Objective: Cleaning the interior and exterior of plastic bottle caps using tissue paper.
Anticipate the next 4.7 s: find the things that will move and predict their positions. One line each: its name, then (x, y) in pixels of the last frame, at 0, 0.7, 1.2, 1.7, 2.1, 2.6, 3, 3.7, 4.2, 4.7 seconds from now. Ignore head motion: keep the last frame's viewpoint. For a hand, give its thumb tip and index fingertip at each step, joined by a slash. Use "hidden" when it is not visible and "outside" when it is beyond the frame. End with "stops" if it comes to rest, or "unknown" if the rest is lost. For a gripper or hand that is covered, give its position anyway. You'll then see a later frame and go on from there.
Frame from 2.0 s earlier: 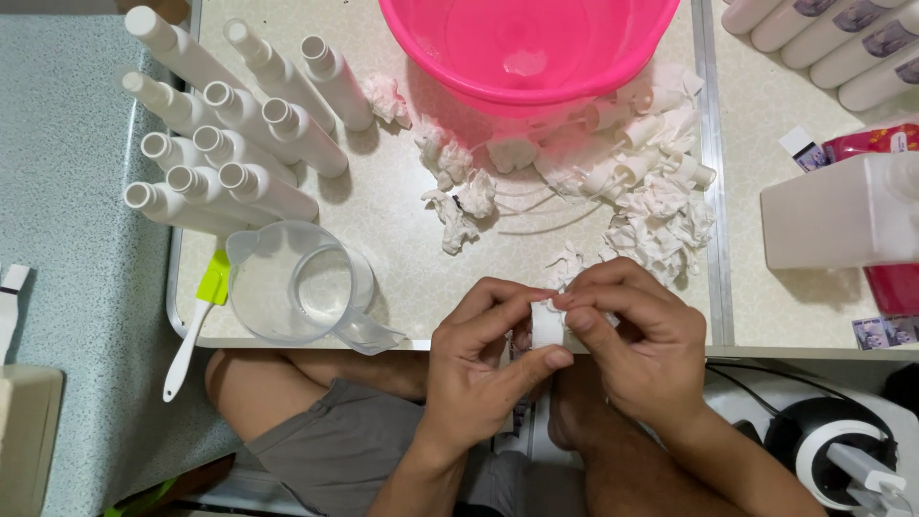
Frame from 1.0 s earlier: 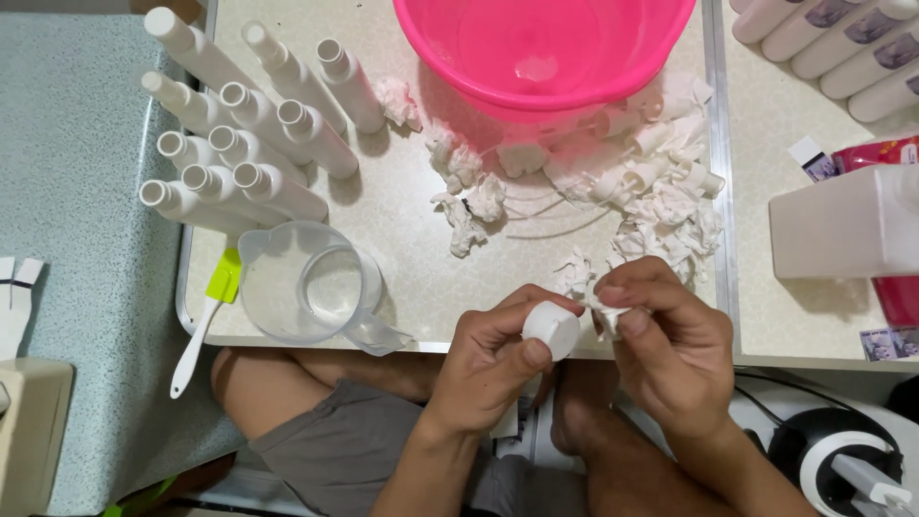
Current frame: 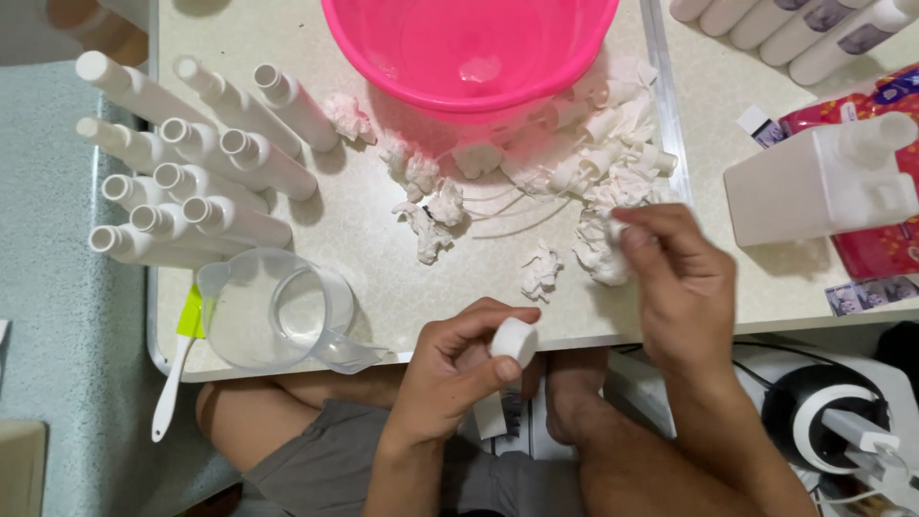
white plastic bottle cap: (514, 342) (451, 304) (459, 307) (526, 340) (541, 370) (509, 428) (522, 421) (491, 291) (493, 328) (458, 334)
small crumpled tissue: (540, 271) (540, 271) (541, 265) (515, 313) (541, 275) hidden hidden hidden hidden hidden
crumpled tissue wad: (447, 204) (447, 204) (447, 204) (447, 204) (447, 204) (447, 204) (466, 236) (525, 270) (527, 305) (502, 295)
twisted tissue strip with dark mark: (425, 231) (425, 231) (425, 231) (425, 231) (425, 231) (425, 231) (456, 264) (521, 267) (567, 269) (566, 225)
left hand: (519, 360)/(532, 317) (448, 314)/(448, 279) (456, 318)/(458, 279) (544, 364)/(527, 315) (554, 400)/(545, 342) (520, 465)/(522, 402) (533, 459)/(524, 380) (526, 296)/(505, 253) (550, 324)/(535, 293) (507, 317)/(501, 335)
right hand: (626, 232)/(618, 217) (639, 219)/(634, 212) (540, 288)/(536, 265) (543, 320)/(531, 311) (558, 282)/(554, 271) (471, 275)/(458, 238) (474, 282)/(463, 272) (586, 261)/(562, 258) (598, 269)/(584, 241) (561, 239)/(573, 228)

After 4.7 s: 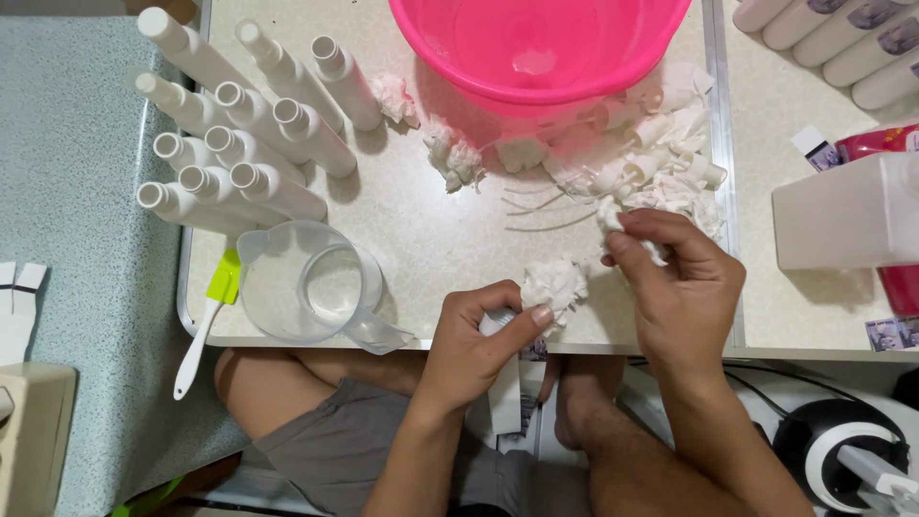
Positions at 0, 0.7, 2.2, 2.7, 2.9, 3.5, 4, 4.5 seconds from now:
white plastic bottle cap: (497, 323) (484, 291) (501, 296) (529, 307) (525, 299) (526, 336) (513, 336) hidden
crumpled tissue wad: (553, 287) (568, 271) (512, 281) (543, 280) (564, 274) (545, 293) (536, 295) (532, 289)
twisted tissue strip with dark mark: (620, 224) hidden (568, 242) stops
left hand: (548, 311)/(540, 329) (517, 288)/(507, 244) (478, 289)/(489, 215) (521, 322)/(540, 238) (545, 308)/(536, 251) (563, 302)/(565, 276) (553, 302)/(560, 309) (526, 290)/(523, 280)
right hand: (611, 239)/(624, 228) (601, 274)/(584, 265) (546, 323)/(530, 283) (567, 303)/(569, 282) (581, 303)/(589, 263) (555, 304)/(561, 288) (562, 316)/(561, 292) (598, 319)/(586, 265)

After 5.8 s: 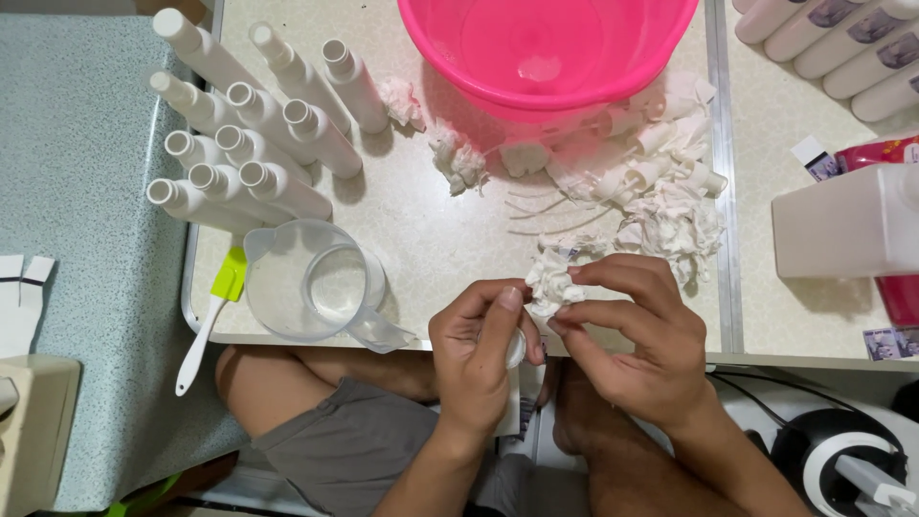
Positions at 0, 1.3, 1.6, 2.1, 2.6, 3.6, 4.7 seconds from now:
white plastic bottle cap: (514, 349) (514, 344) (515, 346) (514, 349) (519, 357) (520, 357) (523, 324)
crumpled tissue wad: (553, 286) (586, 316) (581, 312) (589, 316) (588, 329) (587, 327) (629, 304)
left hand: (512, 291)/(536, 299) (565, 319)/(572, 312) (565, 321)/(572, 311) (565, 321)/(570, 313) (563, 330)/(579, 324) (560, 322)/(582, 314) (514, 341)/(490, 291)
right hand: (558, 312)/(565, 314) (591, 324)/(609, 342) (595, 322)/(607, 339) (592, 331)/(607, 319) (593, 332)/(589, 322) (578, 339)/(605, 355) (640, 303)/(646, 282)

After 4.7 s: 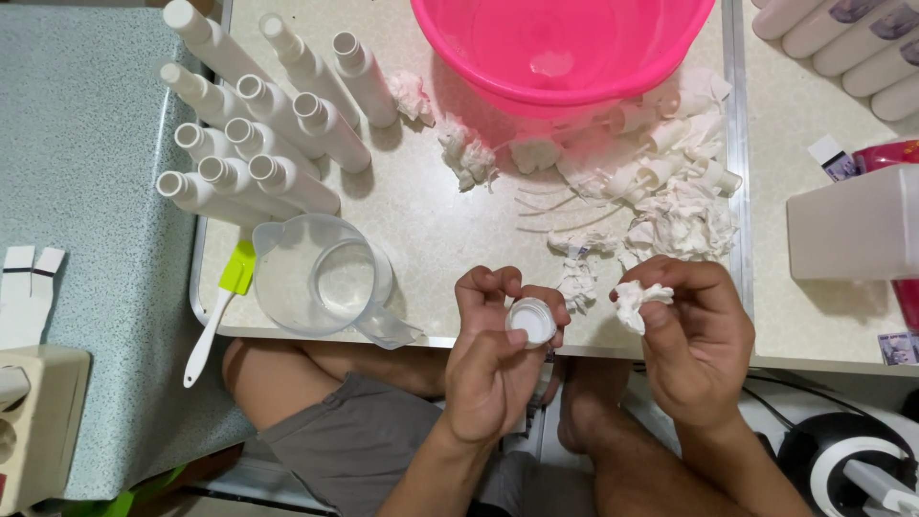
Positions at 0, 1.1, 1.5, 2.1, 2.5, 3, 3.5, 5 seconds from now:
white plastic bottle cap: (531, 322) (514, 319) (524, 310) (531, 298) (529, 301) (529, 299) (522, 297) (560, 298)
crumpled tissue wad: (639, 303) (620, 330) (568, 359) (561, 322) (549, 329) (553, 333) (590, 310) (594, 290)
left hand: (522, 339)/(498, 288) (500, 286)/(514, 288) (492, 288)/(518, 296) (512, 310)/(534, 267) (525, 306)/(525, 279) (525, 306)/(521, 275) (503, 298)/(518, 268) (555, 320)/(533, 256)
right hand: (650, 302)/(657, 281) (615, 343)/(634, 318) (562, 371)/(571, 349) (553, 325)/(558, 301) (541, 331)/(548, 311) (554, 333)/(538, 312) (576, 326)/(564, 302) (578, 286)/(572, 277)

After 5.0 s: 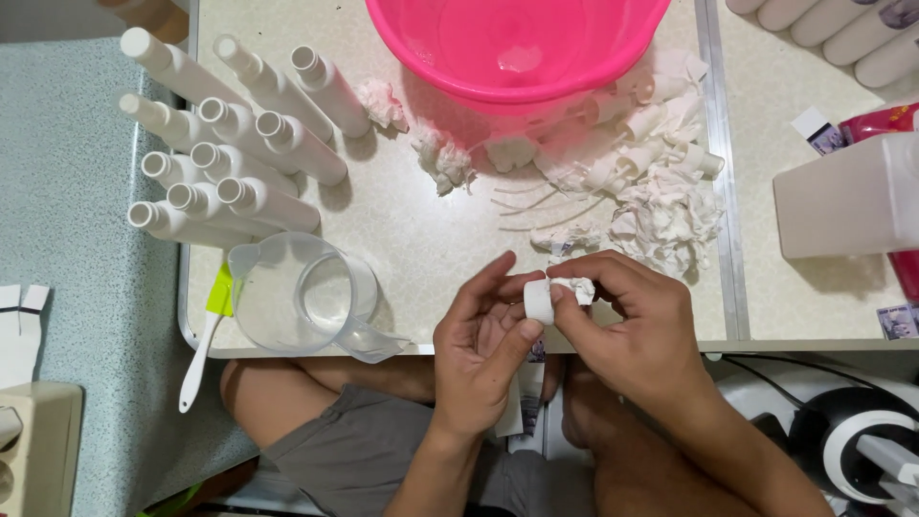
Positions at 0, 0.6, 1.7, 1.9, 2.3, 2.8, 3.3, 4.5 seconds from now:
white plastic bottle cap: (538, 300) (544, 318) (547, 308) (542, 311) (546, 314) (549, 321) (536, 320) (525, 294)
crumpled tissue wad: (573, 290) (581, 303) (581, 297) (577, 302) (585, 299) (591, 305) (587, 313) (601, 294)
left hand: (535, 323)/(509, 259) (539, 335)/(534, 293) (538, 322)/(538, 282) (536, 318)/(540, 283) (541, 323)/(544, 287) (545, 334)/(547, 295) (523, 322)/(532, 290) (500, 303)/(512, 272)
right hand: (556, 287)/(549, 278) (562, 310)/(559, 297) (543, 301)/(551, 286) (545, 303)/(549, 294) (546, 303)/(556, 293) (546, 309)/(558, 296) (552, 314)/(555, 300) (597, 300)/(594, 268)

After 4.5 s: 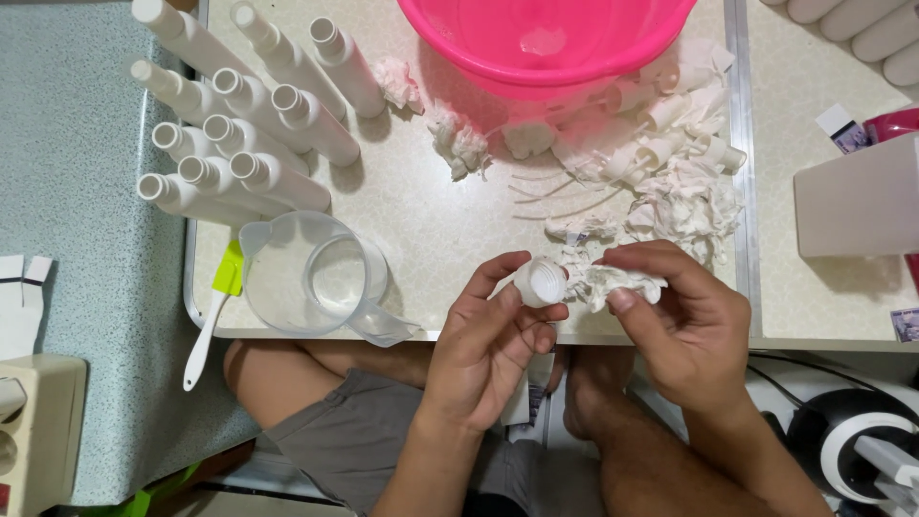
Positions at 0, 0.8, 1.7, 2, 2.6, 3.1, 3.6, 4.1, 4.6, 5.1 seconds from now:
white plastic bottle cap: (541, 283) (537, 291) (520, 299) (534, 301) (529, 291) (534, 292) (524, 283) (527, 276) (546, 285) (531, 295)
crumpled tissue wad: (620, 286) (577, 277) (561, 326) (566, 321) (557, 324) (560, 323) (551, 319) (563, 284) (568, 325) (638, 295)
left hand: (516, 291)/(529, 260) (531, 299)/(539, 276) (514, 287)/(525, 282) (534, 297)/(539, 292) (527, 281)/(527, 286) (528, 280)/(539, 278) (516, 271)/(530, 275) (522, 260)/(527, 274) (539, 272)/(551, 275) (514, 305)/(531, 264)
right hand: (616, 291)/(615, 259) (579, 297)/(564, 283) (554, 324)/(548, 299) (557, 323)/(549, 309) (550, 312)/(550, 312) (543, 318)/(521, 303) (530, 314)/(523, 300) (571, 285)/(524, 269) (549, 342)/(546, 314) (619, 305)/(608, 284)

